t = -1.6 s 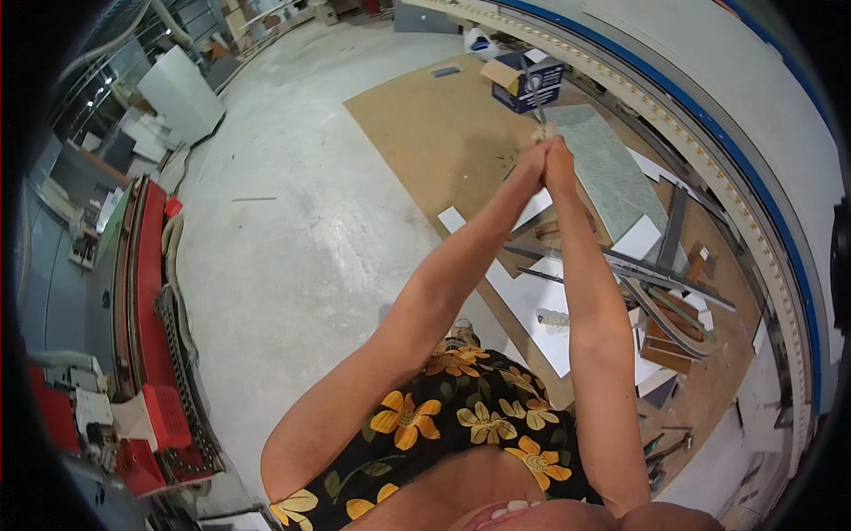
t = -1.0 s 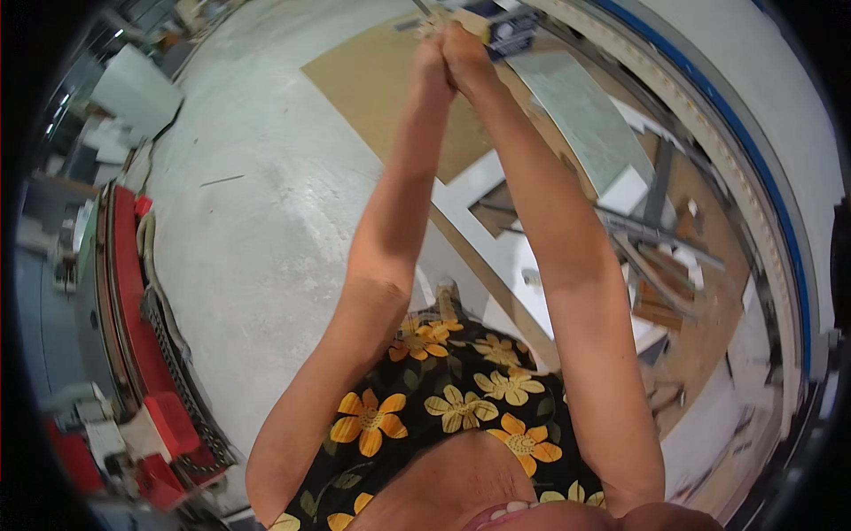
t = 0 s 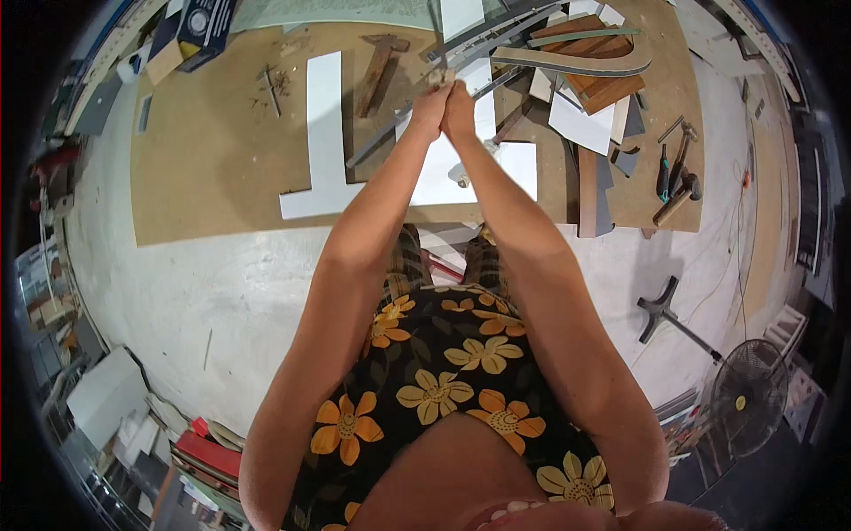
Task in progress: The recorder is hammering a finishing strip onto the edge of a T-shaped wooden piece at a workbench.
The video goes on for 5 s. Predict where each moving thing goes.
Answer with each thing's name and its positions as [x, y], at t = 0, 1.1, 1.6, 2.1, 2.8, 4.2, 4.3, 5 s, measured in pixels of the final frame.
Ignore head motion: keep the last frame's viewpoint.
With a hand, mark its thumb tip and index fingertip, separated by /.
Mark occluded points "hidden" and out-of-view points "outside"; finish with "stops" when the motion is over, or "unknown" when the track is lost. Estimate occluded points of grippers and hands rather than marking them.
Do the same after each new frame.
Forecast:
metal file with tan wrapped handle: [443, 80] [400, 113] [395, 114] [401, 111] [405, 101] [410, 156] [409, 156] [422, 146]
left hand: [449, 83]/[452, 85] [414, 125]/[396, 128] [405, 121]/[395, 131] [410, 128]/[398, 138] [413, 118]/[404, 125] [409, 168]/[408, 177] [409, 168]/[407, 176] [420, 152]/[421, 147]
right hand: [444, 91]/[449, 91] [416, 147]/[421, 144] [431, 267]/[438, 267] [420, 251]/[427, 250] [420, 233]/[427, 231] [411, 173]/[402, 170] [410, 173]/[402, 170] [426, 174]/[421, 167]

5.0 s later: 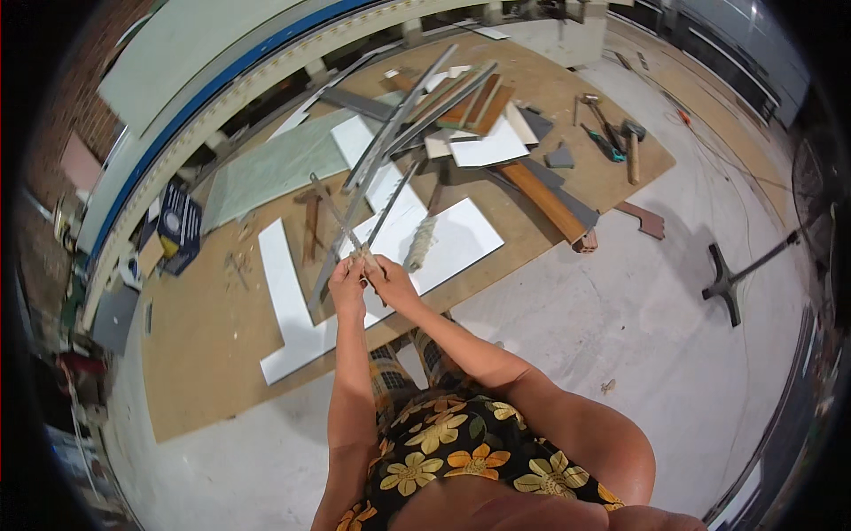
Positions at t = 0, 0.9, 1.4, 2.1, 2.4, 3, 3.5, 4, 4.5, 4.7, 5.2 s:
metal file with tan wrapped handle: [356, 247] [374, 229] [357, 256] [388, 238] [434, 215] [445, 226] [436, 239] [387, 302] [387, 312] [387, 313] [395, 289]
short grey strip with nails: [386, 212] [386, 212] [386, 212] [386, 212] [386, 219] [387, 225] [385, 242] [386, 255] stops
left hand: [359, 257]/[361, 254] [376, 243]/[377, 242] [361, 273]/[363, 276] [372, 265]/[381, 264] [365, 276]/[362, 272] [360, 289]/[352, 285] [363, 301]/[357, 296] [358, 322]/[350, 314] [359, 322]/[351, 314] [358, 322]/[352, 315] [352, 329]/[345, 319]
right hand: [368, 267]/[364, 268] [385, 249]/[380, 248] [369, 277]/[361, 274] [399, 255]/[394, 255] [441, 234]/[436, 234] [452, 246]/[450, 250] [444, 254]/[443, 261] [409, 310]/[397, 294] [412, 317]/[394, 299] [413, 320]/[397, 303] [416, 301]/[406, 279]

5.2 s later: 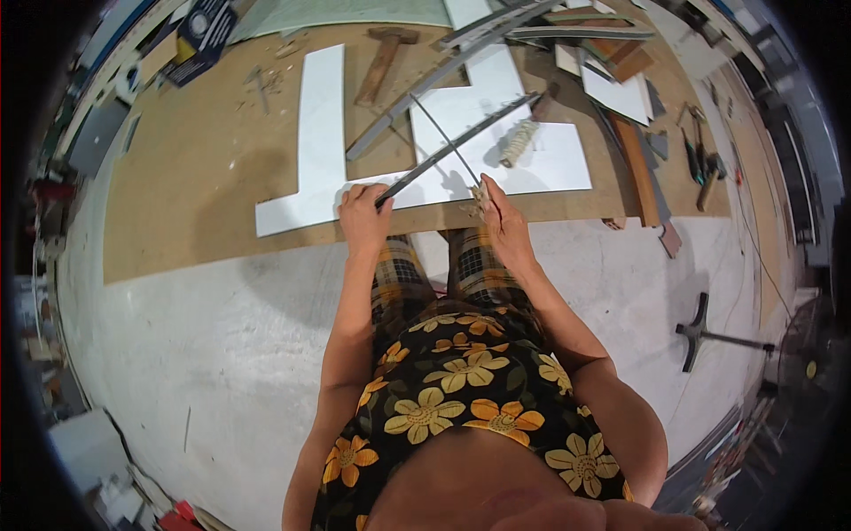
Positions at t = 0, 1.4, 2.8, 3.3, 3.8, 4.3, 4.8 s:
metal file with tan wrapped handle: [476, 183] [590, 138] stops
short grey strip with nails: [455, 143] [463, 135] [453, 135] [456, 134] [463, 131] [430, 155] [446, 152]
yellow-faced mallet with black grip: [699, 141] [699, 141] [696, 142] [691, 144] [746, 138] [598, 183] [458, 222]
left hand: [389, 203]/[384, 189] [368, 202]/[363, 191] [365, 213]/[361, 203] [367, 212]/[362, 201] [380, 205]/[374, 196] [363, 209]/[359, 200] [400, 202]/[395, 190]
right hand: [489, 205]/[486, 176] [690, 185]/[694, 182] [687, 165]/[689, 161] [686, 144]/[685, 147] [726, 152]/[723, 146] [592, 199]/[589, 186] [479, 250]/[473, 218]

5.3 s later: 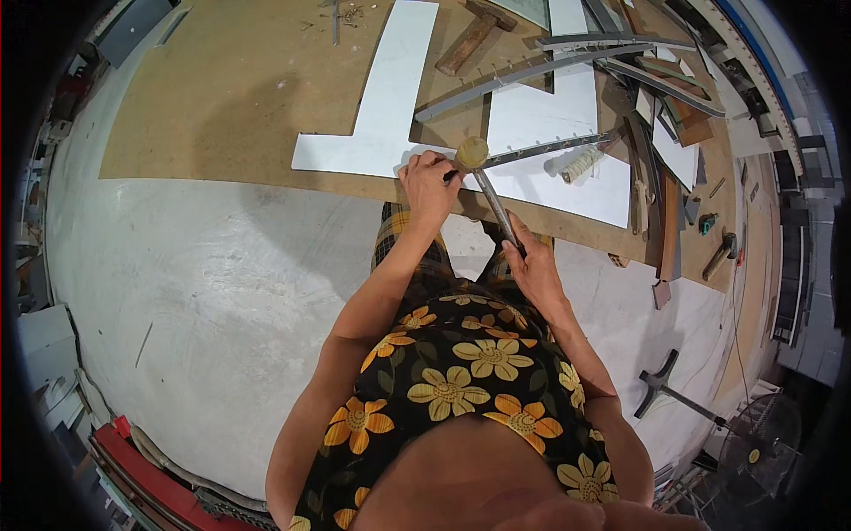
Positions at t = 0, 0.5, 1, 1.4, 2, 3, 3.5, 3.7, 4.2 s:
yellow-faced mallet with black grip: [501, 218] [511, 217] [513, 217] [513, 215] [526, 212] [531, 211] [535, 210] [532, 213] [549, 207]
left hand: [458, 177]/[452, 170] [462, 174]/[459, 167] [462, 174]/[457, 170] [462, 174]/[457, 168] [465, 177]/[458, 161] [486, 162]/[483, 157] stops
right hand: [506, 244]/[511, 213] [512, 244]/[517, 215] [512, 241]/[518, 212] [514, 241]/[520, 211] [523, 238]/[527, 212] [529, 233]/[532, 209] [532, 232]/[536, 207] [531, 232]/[535, 208] [546, 228]/[551, 203]

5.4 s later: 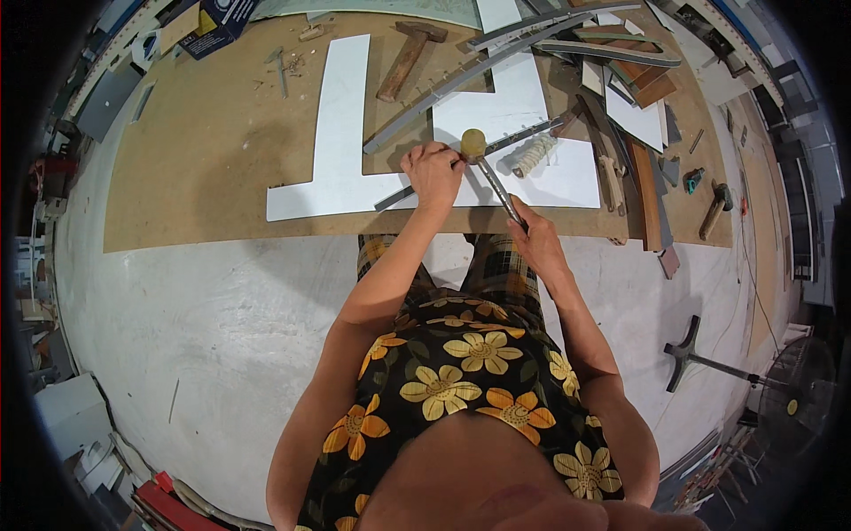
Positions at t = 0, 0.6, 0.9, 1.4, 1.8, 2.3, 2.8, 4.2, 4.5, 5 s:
short grey strip with nails: [469, 157] [471, 158] [475, 157] [453, 159] [437, 169] [434, 169] [437, 170] [433, 169] stops
yellow-faced mallet with black grip: [508, 204] [523, 193] [527, 195] [526, 192] [516, 199] [526, 198] [527, 203] [534, 193] [529, 194] [541, 209]
left hand: [460, 165]/[457, 161] [462, 165]/[456, 156] [482, 162]/[477, 149] [452, 167]/[451, 159] [435, 175]/[435, 167] [452, 166]/[451, 146] [471, 157]/[473, 151] [473, 156]/[473, 153] [471, 156]/[471, 154] [462, 157]/[462, 154]
right hand: [514, 223]/[516, 198] [526, 215]/[528, 190] [531, 213]/[535, 189] [528, 213]/[530, 187] [519, 218]/[520, 195] [522, 215]/[523, 191] [527, 222]/[528, 198] [534, 209]/[537, 187] [531, 211]/[533, 187] [540, 223]/[539, 195]

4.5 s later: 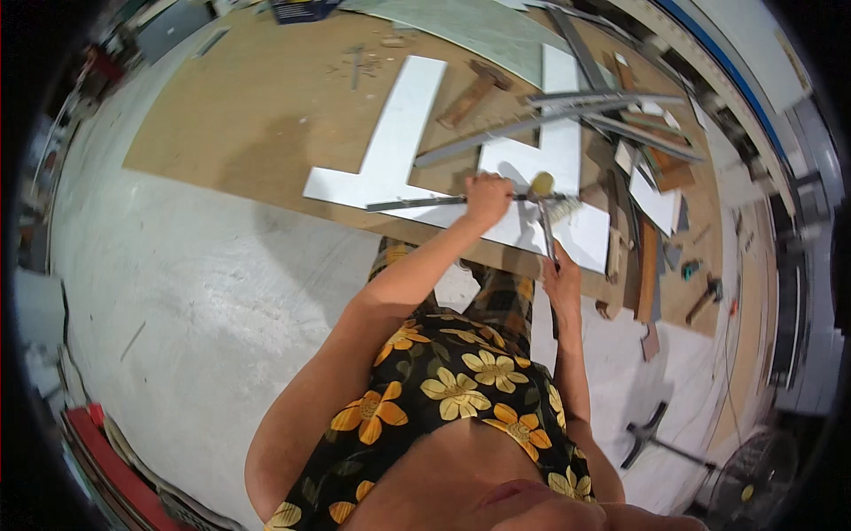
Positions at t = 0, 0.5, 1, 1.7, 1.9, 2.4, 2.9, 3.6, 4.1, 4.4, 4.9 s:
short grey strip with nails: [471, 200] [469, 199] [399, 155] [284, 157] [286, 153] stops
yellow-faced mallet with black grip: [549, 246] [553, 261] [552, 268] [537, 270] [546, 271] [562, 274] [602, 296] [688, 318] [677, 301] [680, 307] [692, 304]
long grey strip with nails: [535, 122] [535, 122] [535, 122] [535, 122] [535, 122] [544, 121] [548, 118] [555, 116] [557, 116] stops
left hand: [507, 198]/[507, 197] [500, 196]/[500, 194] [428, 146]/[429, 140] [296, 141]/[297, 137] [300, 136]/[299, 129] [444, 165]/[445, 143] [436, 161]/[440, 143] [424, 162]/[429, 142] unknown
right hand: [547, 260]/[554, 240] [555, 271]/[559, 247] [553, 276]/[559, 252] [536, 290]/[542, 264] [542, 293]/[549, 270] [551, 293]/[560, 271] [585, 308]/[596, 290] [681, 319]/[682, 318] [670, 300]/[675, 299] [679, 303]/[688, 302] [572, 226]/[580, 218]

